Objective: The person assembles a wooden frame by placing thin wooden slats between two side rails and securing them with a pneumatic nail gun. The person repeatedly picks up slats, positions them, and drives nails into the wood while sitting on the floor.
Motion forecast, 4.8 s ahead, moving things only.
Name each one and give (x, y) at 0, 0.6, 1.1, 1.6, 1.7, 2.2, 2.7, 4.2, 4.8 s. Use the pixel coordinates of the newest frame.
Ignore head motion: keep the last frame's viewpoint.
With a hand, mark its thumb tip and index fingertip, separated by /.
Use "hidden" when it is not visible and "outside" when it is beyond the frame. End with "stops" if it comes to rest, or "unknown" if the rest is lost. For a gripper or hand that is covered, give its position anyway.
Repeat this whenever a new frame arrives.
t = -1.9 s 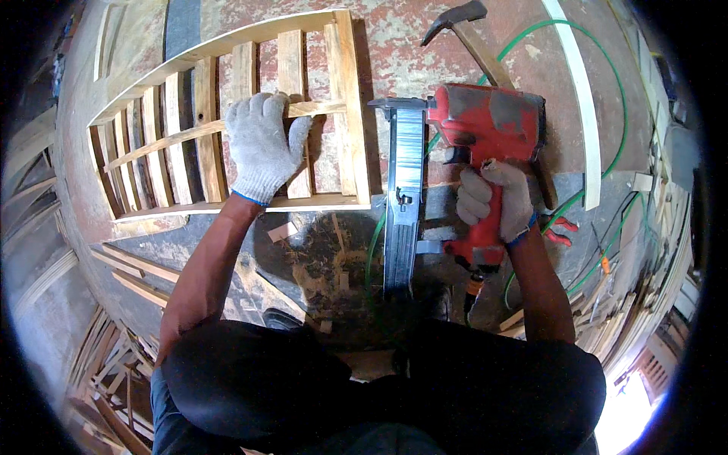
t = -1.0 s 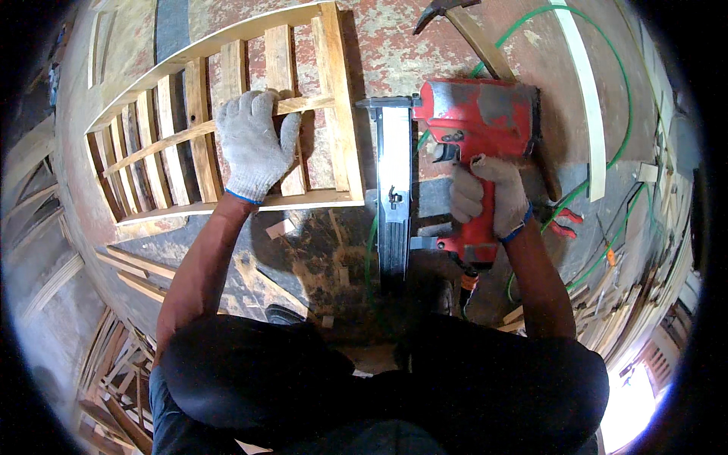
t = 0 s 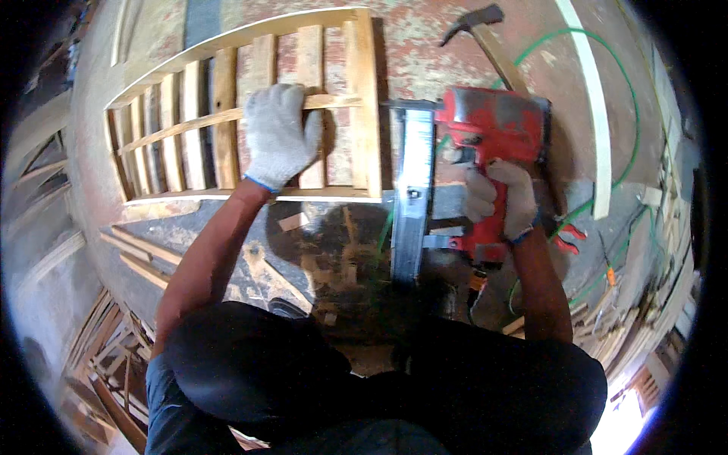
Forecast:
slatted wooden frame: (233, 116) (203, 129) (193, 139) (204, 146) (202, 149) (220, 125) (221, 130) (214, 124) (234, 130)
red pneumatic nail gun: (480, 155) (500, 157) stops
left hand: (316, 113)/(306, 95) (236, 176)/(218, 149) (217, 193)/(206, 188) (232, 211)/(223, 199) (209, 211)/(201, 199) (141, 207)/(146, 209) (117, 153)/(124, 154) (224, 204)/(217, 196) (81, 114)/(88, 105)
right hand: (495, 164)/(488, 178) (520, 176)/(527, 155) (401, 191)/(396, 162) (402, 173)/(416, 148) (401, 171)/(420, 142) (394, 66)/(420, 64) (400, 59)/(416, 47) (488, 144)/(502, 134) (446, 166)/(444, 167)

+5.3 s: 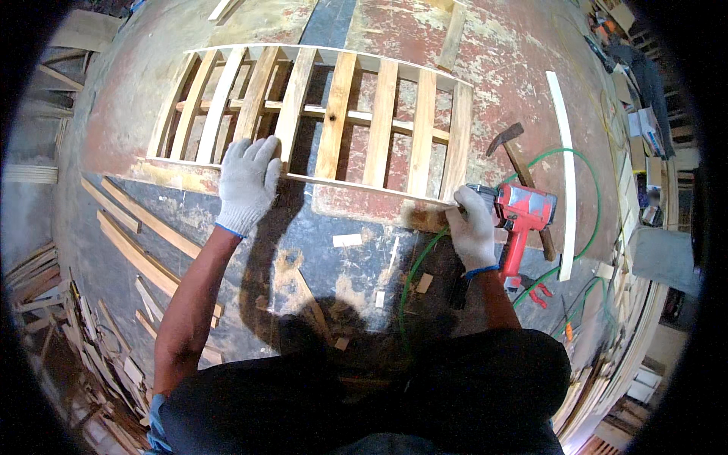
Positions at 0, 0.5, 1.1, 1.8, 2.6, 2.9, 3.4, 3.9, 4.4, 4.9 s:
slatted wooden frame: (313, 117) (310, 117) (330, 133) (342, 132) (338, 134) (339, 135) (336, 135) (336, 135) (331, 134) (326, 135)
red pneumatic nail gun: (515, 221) (518, 219) (529, 241) (546, 253) (543, 167) (537, 165) (526, 156) (511, 154) (478, 140) (464, 135)
left hand: (276, 160)/(272, 139) (297, 150)/(282, 131) (320, 159)/(303, 140) (279, 127)/(268, 108) (283, 132)/(267, 110) (283, 133)/(266, 110) (286, 132)/(270, 110) (286, 132)/(270, 109) (290, 132)/(273, 109) (295, 133)/(277, 112)
right hand: (456, 206)/(465, 193) (509, 248)/(523, 245) (522, 254)/(525, 248) (538, 266)/(536, 268) (547, 169)/(547, 175) (542, 162)/(541, 172) (523, 159)/(524, 170) (506, 157)/(509, 167) (476, 148)/(481, 159) (458, 148)/(464, 157)

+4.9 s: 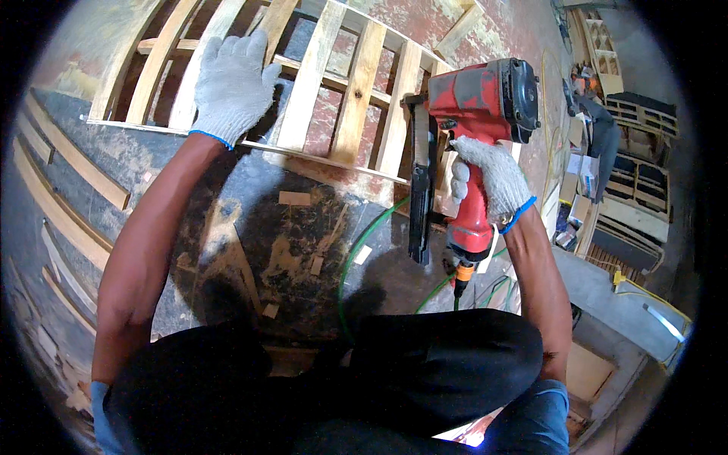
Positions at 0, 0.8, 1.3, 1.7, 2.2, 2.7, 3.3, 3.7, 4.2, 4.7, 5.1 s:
slatted wooden frame: (307, 77) (296, 72) (284, 71) (282, 70) (282, 66) (243, 60) (241, 62) (243, 62) (223, 66) (228, 66) (215, 63)
red pneumatic nail gun: (469, 134) (443, 100) (399, 74) (387, 84) (386, 68) (329, 46) (301, 68) (280, 57) (233, 35) (223, 10) (164, 12)
left hand: (273, 64)/(261, 35) (276, 64)/(262, 39) (279, 61)/(264, 42) (279, 62)/(266, 43) (277, 65)/(266, 43) (154, 46)/(149, 40) (157, 50)/(153, 44) (156, 49)/(151, 43) (157, 50)/(151, 43) (138, 61)/(131, 46) (135, 66)/(129, 45)
right hand: (456, 143)/(456, 152) (426, 112)/(428, 128) (392, 86)/(396, 107) (382, 89)/(383, 110) (370, 85)/(379, 107) (321, 56)/(330, 77) (293, 43)/(295, 65) (248, 47)/(255, 62) (215, 23)/(226, 43) (210, 30)/(216, 43) (151, 22)/(162, 34)

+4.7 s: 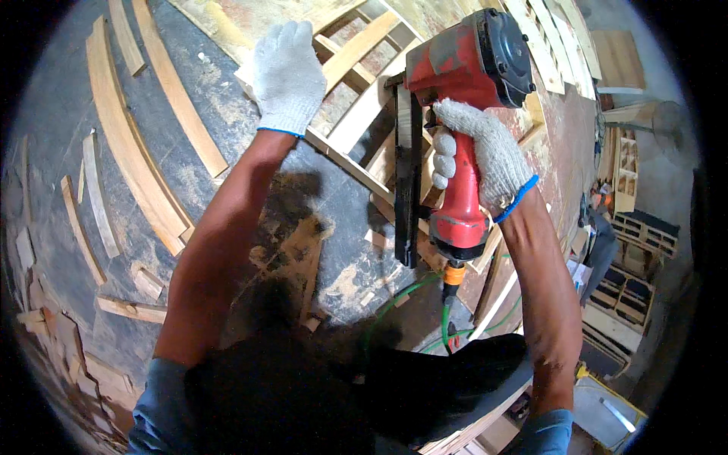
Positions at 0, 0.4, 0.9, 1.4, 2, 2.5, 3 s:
slatted wooden frame: (389, 114) (382, 105) (382, 106) (379, 106) (387, 110) (412, 122) (429, 150)
red pneumatic nail gun: (455, 100) (421, 64) (414, 40) (386, 19) (375, 11) (504, 223) (443, 325)
left hand: (308, 51)/(309, 31) (303, 53)/(308, 29) (300, 55)/(293, 18) (305, 58)/(289, 21) (301, 61)/(288, 17) (305, 49)/(302, 28) (343, 111)/(334, 85)
right hand: (438, 106)/(435, 117) (404, 59)/(405, 77) (390, 39)/(393, 56) (365, 13)/(369, 30) (345, 15)/(372, 29) (494, 259)/(500, 270) (436, 338)/(445, 338)

